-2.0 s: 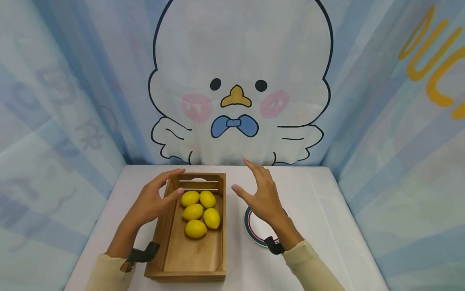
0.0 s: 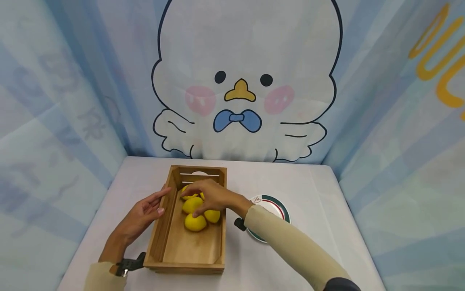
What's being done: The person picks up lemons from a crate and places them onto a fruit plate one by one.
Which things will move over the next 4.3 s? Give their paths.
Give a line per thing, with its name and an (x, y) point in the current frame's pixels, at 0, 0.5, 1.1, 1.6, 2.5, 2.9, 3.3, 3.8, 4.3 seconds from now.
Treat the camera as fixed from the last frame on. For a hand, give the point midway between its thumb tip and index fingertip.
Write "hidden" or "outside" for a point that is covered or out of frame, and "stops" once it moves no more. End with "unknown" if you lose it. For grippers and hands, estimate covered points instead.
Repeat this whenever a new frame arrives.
right hand: (189, 205) (187, 213) (189, 218) (190, 224) (197, 226) (189, 228) (185, 227) (185, 224) (197, 210)

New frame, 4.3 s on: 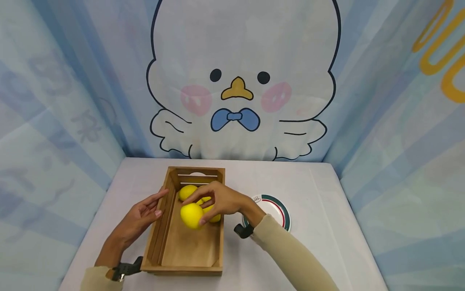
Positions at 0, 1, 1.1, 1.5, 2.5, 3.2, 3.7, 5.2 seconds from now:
yellow lemon: (193, 216) (226, 202) (229, 202) (243, 200) (259, 202) (259, 205) (260, 204) (260, 201)
right hand: (193, 212) (228, 199) (232, 197) (246, 197) (262, 199) (261, 200) (261, 200) (264, 184)

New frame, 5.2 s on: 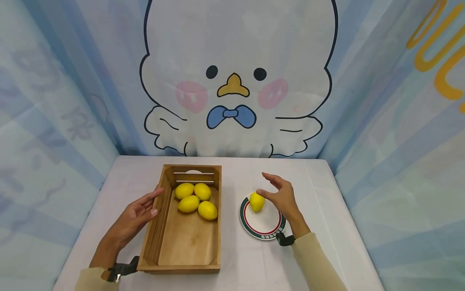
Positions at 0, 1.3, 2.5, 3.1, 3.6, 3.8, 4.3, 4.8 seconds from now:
right hand: (261, 181) (234, 165) (194, 181) (188, 188) (182, 193) (181, 195) (179, 199) (179, 201)

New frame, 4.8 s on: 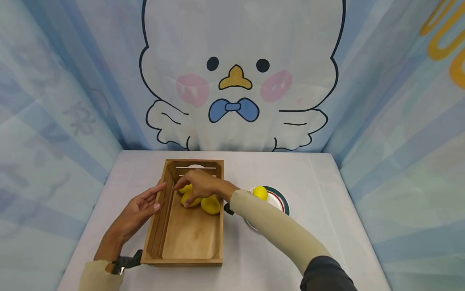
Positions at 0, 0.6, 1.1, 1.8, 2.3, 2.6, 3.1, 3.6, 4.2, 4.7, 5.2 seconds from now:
yellow lemon: (191, 199) (191, 199) (189, 200) (191, 202) (193, 202) (193, 203) (187, 209) (184, 214) (182, 214) (184, 217) (182, 212)
right hand: (181, 196) (184, 197) (187, 198) (189, 202) (192, 202) (192, 202) (186, 208) (183, 213) (182, 214) (185, 217) (186, 207)

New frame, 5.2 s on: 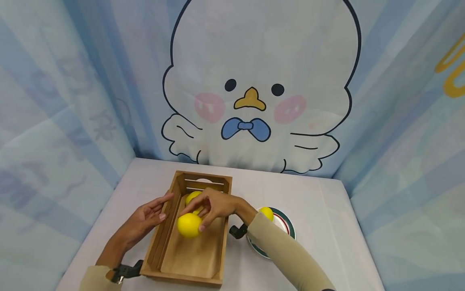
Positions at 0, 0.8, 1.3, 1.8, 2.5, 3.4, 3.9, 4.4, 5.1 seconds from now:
yellow lemon: (190, 225) (194, 206) (204, 199) (220, 194) (247, 191) (259, 201) (266, 205) (274, 209) (281, 213)
right hand: (193, 220) (197, 204) (206, 197) (223, 191) (249, 190) (262, 199) (268, 204) (275, 208) (283, 211)

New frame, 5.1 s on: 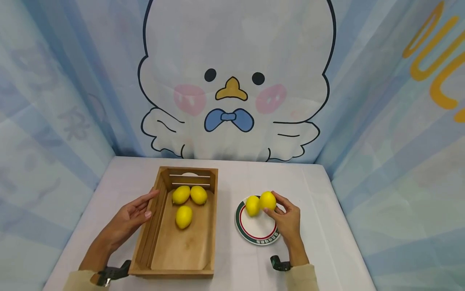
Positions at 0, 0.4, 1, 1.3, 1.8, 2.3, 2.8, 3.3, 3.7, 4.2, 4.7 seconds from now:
right hand: (269, 199) (270, 201) (270, 203) (270, 202) (268, 200) (269, 198) (270, 187) (267, 182) (261, 179) (252, 176) (244, 174)

